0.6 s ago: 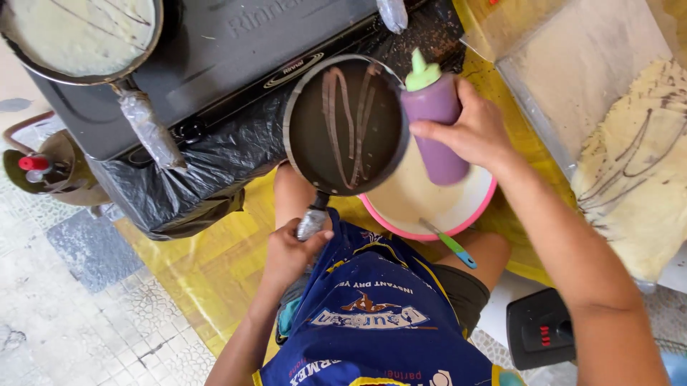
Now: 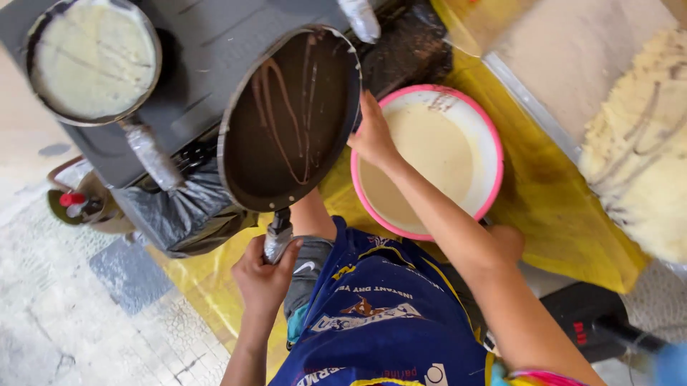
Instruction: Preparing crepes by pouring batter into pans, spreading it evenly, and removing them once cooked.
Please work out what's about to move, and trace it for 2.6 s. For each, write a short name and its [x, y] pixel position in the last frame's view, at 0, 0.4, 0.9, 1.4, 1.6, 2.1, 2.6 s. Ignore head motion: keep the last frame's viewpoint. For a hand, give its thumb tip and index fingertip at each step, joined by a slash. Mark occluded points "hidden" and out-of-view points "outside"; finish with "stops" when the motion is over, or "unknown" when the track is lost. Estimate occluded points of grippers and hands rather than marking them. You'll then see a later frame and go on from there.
small black frying pan with foil-wrapped handle: [290, 121] [394, 151] [411, 148] [417, 137] [406, 132] [426, 109] [450, 179]
purple squeeze bottle with green cap: [348, 100] [318, 91] stops
metal ladle with green handle: [446, 220] [452, 216] [492, 209] [474, 174] [487, 151] [485, 171] [476, 178]
left hand: [301, 241]/[275, 245] [359, 226]/[335, 228] [364, 199]/[335, 196] [378, 190]/[364, 202] [370, 187]/[359, 208] [400, 199]/[398, 210] [410, 211]/[393, 222]
right hand: [342, 132]/[362, 96] [465, 226]/[467, 225] [535, 246]/[538, 232] [524, 234]/[524, 212] [534, 218]/[538, 195] [548, 248]/[547, 225] [507, 236]/[518, 217]

